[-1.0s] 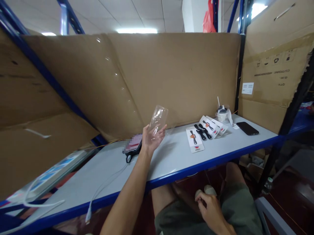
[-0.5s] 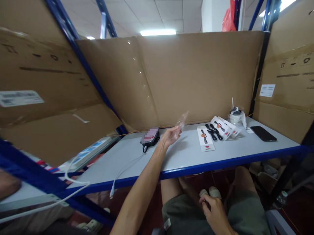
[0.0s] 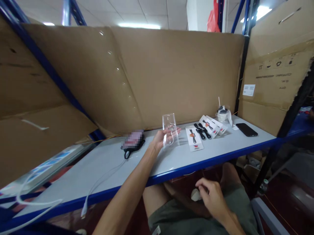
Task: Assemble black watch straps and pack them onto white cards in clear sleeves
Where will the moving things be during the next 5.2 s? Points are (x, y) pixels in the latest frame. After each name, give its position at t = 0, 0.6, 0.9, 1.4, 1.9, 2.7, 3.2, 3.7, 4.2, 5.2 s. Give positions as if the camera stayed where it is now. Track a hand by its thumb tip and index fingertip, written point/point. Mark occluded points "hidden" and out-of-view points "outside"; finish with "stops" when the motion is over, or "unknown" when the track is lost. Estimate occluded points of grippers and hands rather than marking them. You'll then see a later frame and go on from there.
clear plastic blister sleeve: (170, 130) (175, 125) (175, 126) (176, 127) (178, 128) (171, 128) (172, 128) (174, 128) stops
black watch strap: (200, 131) (198, 130) (197, 129) (185, 121) (176, 129) (172, 128) (173, 129) (174, 129) stops
white printed card: (194, 138) (194, 138) (194, 138) (194, 138) (194, 138) (192, 144) (198, 151) (194, 167) (185, 178) (185, 176)
left hand: (170, 131)/(172, 124) (169, 120)/(177, 121) (168, 122)/(177, 122) (170, 123)/(179, 123) (173, 125)/(180, 125) (165, 126)/(173, 124) (166, 125)/(173, 124) (168, 126)/(175, 124) (168, 125)/(176, 123) (170, 125)/(177, 123)

